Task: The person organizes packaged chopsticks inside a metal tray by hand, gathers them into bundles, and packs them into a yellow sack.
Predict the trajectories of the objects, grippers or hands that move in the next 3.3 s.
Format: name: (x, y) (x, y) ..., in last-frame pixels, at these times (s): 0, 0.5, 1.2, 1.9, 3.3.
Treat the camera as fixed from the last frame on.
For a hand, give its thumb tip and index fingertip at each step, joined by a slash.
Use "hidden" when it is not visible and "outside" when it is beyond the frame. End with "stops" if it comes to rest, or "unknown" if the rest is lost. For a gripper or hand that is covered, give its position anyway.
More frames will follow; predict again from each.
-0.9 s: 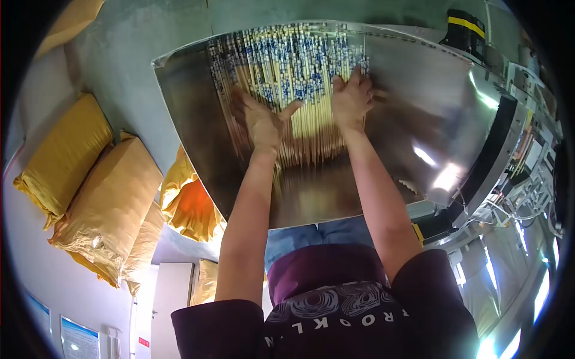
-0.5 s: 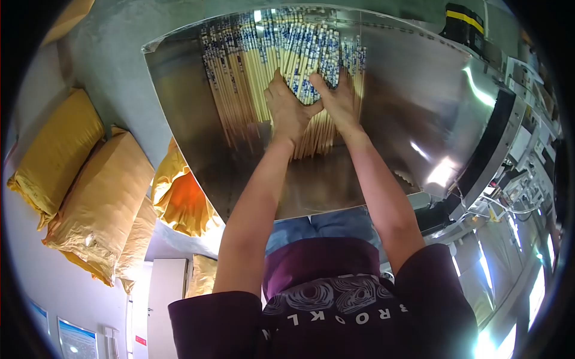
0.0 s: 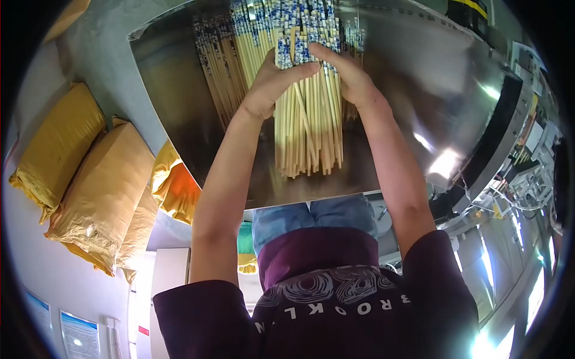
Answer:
bundle of blue-patterned bamboo chopsticks: (308, 94) (305, 84) (297, 67) (117, 221) (187, 167)
left hand: (315, 72)/(288, 53) (317, 78)/(285, 53) (321, 67)/(263, 44) (159, 264)/(119, 228) (184, 168)/(187, 165)
right hand: (314, 50)/(304, 47) (310, 49)/(296, 49) (313, 28)/(301, 33) (122, 234)/(129, 164) (182, 159)/(178, 152)

